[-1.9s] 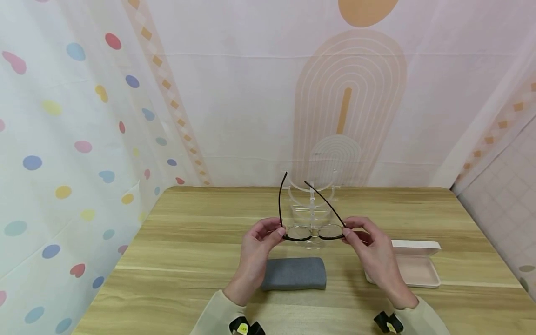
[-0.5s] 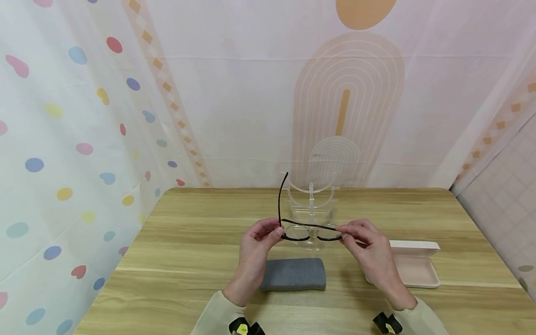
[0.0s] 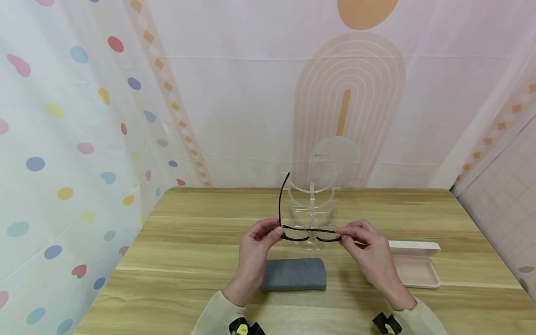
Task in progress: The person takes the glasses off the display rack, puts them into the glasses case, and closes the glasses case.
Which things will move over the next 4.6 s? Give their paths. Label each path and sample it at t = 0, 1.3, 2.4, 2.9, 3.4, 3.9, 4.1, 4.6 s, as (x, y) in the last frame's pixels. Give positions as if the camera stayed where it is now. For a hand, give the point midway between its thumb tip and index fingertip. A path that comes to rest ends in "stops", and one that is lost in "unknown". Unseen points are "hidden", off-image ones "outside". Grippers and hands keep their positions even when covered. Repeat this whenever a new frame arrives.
left hand: (269, 224) (270, 225) (272, 230) (274, 232) (274, 234) (275, 235) stops

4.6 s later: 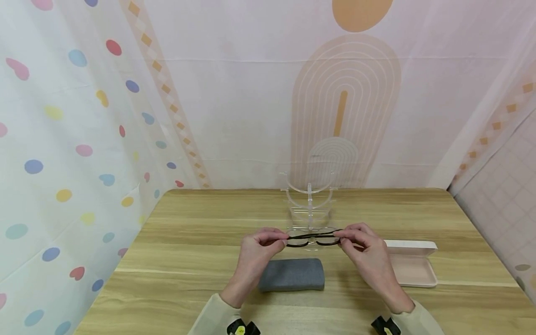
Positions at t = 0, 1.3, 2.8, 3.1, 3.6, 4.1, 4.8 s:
black-framed glasses: (312, 240) (334, 242) (369, 249) (374, 249) (384, 251) (391, 253) (401, 259)
left hand: (276, 238) (292, 239) (324, 241) (330, 241) (337, 242) (345, 246) (356, 252)
right hand: (324, 236) (350, 241) (386, 247) (392, 246) (401, 246) (408, 247) (417, 256)

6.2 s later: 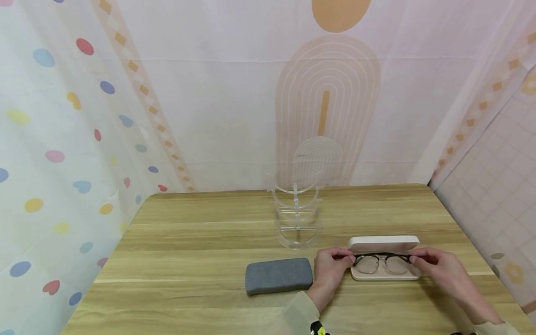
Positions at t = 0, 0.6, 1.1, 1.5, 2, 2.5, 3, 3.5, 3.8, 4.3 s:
left hand: (341, 256) (340, 258) (340, 258) (335, 252) (339, 239) (344, 241) (345, 244) (346, 249) (347, 254) (347, 259)
right hand: (395, 255) (394, 255) (396, 255) (411, 244) (400, 236) (394, 234) (393, 241) (395, 246) (396, 252) (395, 255)

